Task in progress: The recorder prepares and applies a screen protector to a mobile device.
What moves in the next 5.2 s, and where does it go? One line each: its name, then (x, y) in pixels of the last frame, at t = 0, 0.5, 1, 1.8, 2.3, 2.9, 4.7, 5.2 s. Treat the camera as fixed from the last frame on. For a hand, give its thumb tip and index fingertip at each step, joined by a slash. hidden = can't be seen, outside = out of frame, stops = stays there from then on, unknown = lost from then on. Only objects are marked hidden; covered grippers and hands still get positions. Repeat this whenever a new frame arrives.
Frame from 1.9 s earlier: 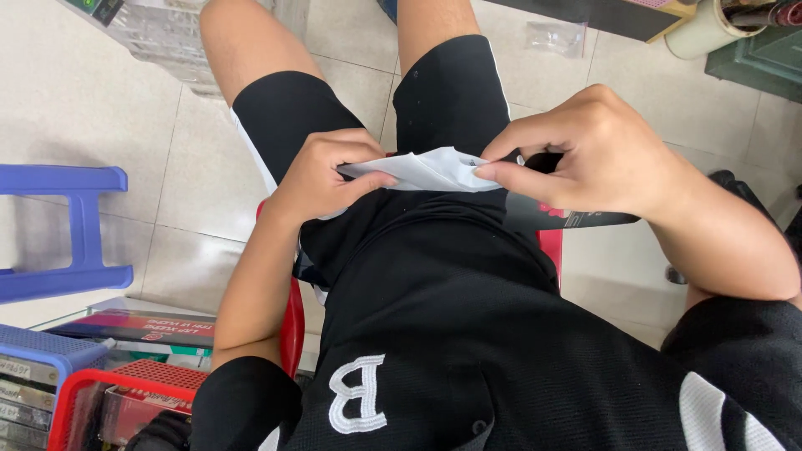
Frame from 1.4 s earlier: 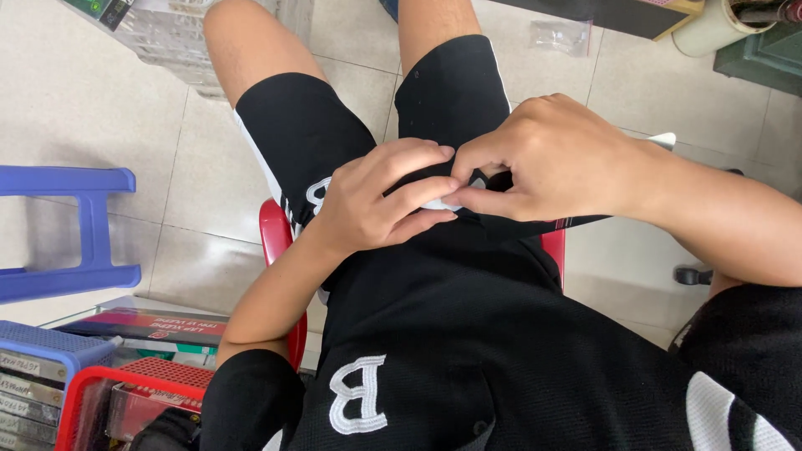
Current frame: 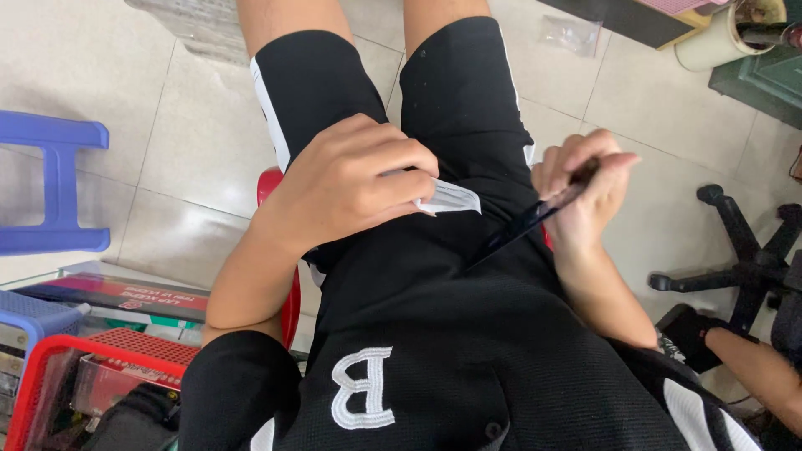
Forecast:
white protective sleeve: (447, 198) (453, 211) (435, 193) (443, 181) (421, 178) (421, 161) (365, 17) outside
black glass screen protector: (529, 222) (608, 231) (567, 204) (551, 185) (533, 166) (481, 119) hidden hidden
left hand: (433, 200)/(415, 191) (437, 213)/(427, 207) (432, 200)/(423, 189) (443, 191)/(435, 139) (441, 174)/(421, 127) (420, 148)/(423, 113) unknown
right hand: (626, 158)/(574, 163) (787, 242)/(747, 217) (644, 234)/(677, 206) (621, 209)/(654, 185) (607, 183)/(647, 161) (496, 114)/(529, 80) outside outside

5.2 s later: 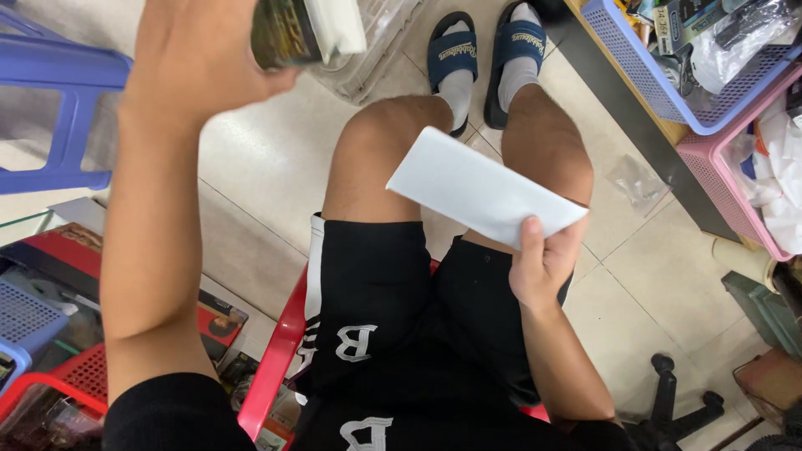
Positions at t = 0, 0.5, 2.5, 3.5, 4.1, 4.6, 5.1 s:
white protective sleeve: (482, 190) (508, 242) hidden hidden hidden hidden hidden
green screen protector box: (305, 31) (302, 135) outside stops
left hand: (277, 65)/outside (330, 190)/(362, 131) unknown
right hand: (535, 220)/(556, 201) (550, 278)/(601, 276) (519, 15)/(514, 7) outside outside outside outside

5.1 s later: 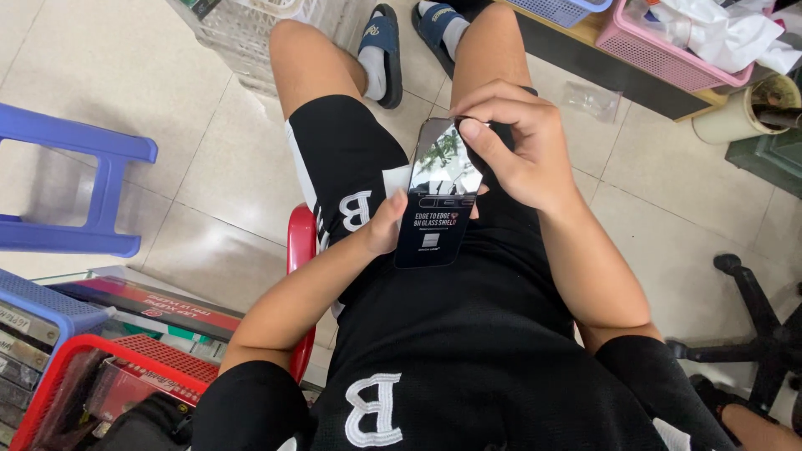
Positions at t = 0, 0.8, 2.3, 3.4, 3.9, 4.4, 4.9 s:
white protective sleeve: (397, 183) (366, 147) (439, 195) (460, 215) (457, 204) (451, 188) (473, 129)
black glass screen protector: (439, 194) (414, 158) (474, 195) (580, 235) (509, 180) hidden hidden
left hand: (397, 190)/(473, 179) (366, 148)/(428, 133) (433, 187)/(457, 179) (455, 219)/(449, 192) (452, 202)/(447, 177) (441, 177)/(438, 154) (382, 88)/(391, 78)
right hand: (466, 124)/(457, 125) (420, 294)/(382, 247) (518, 178)/(524, 162) (600, 232)/(629, 224) (498, 208)/(548, 170) (466, 195)/(465, 140) (530, 111)/(542, 97)

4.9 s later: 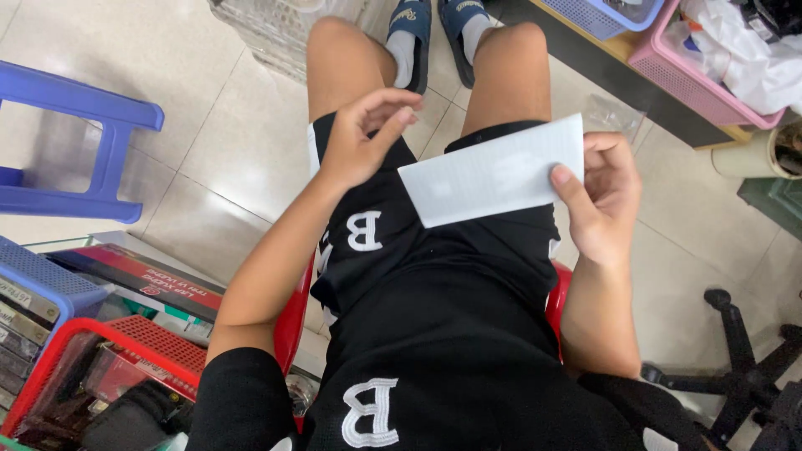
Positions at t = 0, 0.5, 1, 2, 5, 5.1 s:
white protective sleeve: (495, 172) (458, 105) (481, 53) (477, 4) hidden hidden
right hand: (556, 166)/(571, 154) (506, 107)/(514, 89) (527, 63)/(542, 46) (526, 15)/outside outside outside

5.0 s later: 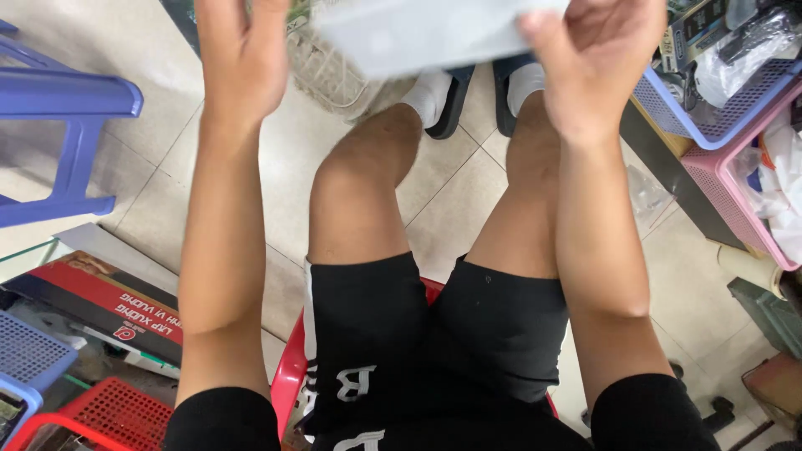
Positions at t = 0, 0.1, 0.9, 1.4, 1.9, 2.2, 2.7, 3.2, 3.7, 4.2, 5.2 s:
white protective sleeve: (432, 31) (433, 164) outside outside outside outside (375, 420) (383, 387) (382, 352) (405, 406) outside
black glass screen protector: hidden hidden outside outside outside outside outside (417, 426) (418, 409) outside outside
left hand: outside (293, 77)/(335, 17) outside outside outside outside outside/(450, 429) (364, 393)/(448, 408) (371, 366)/(430, 374) (387, 426)/(450, 427) outside
right hand: (521, 47)/outside (502, 130)/(540, 82) outside outside outside outside outside outside outside outside outside

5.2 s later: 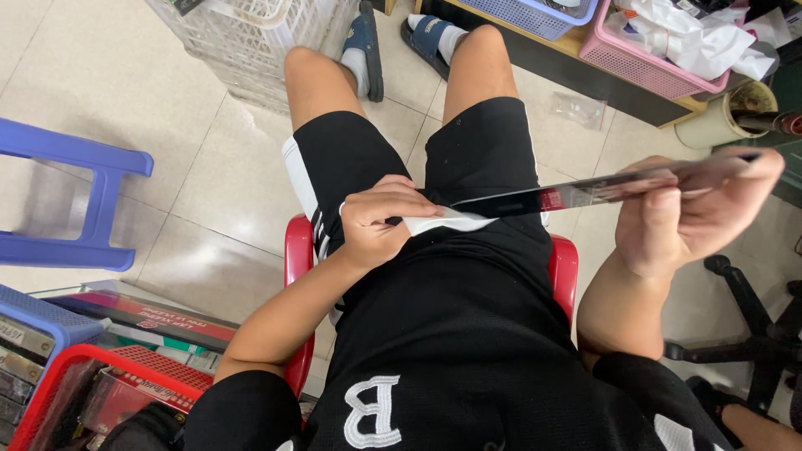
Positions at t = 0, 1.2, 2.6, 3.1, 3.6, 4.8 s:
green screen protector box: hidden hidden hidden (213, 11) outside outside
white protective sleeve: (445, 222) (442, 213) (445, 74) (429, 66) outside outside
black glass screen protector: (595, 190) (474, 181) hidden hidden hidden hidden
right hand: (650, 185)/(699, 171) (488, 201)/(510, 162) (478, 77)/(489, 57) (462, 62)/(472, 47) (448, 7)/outside outside

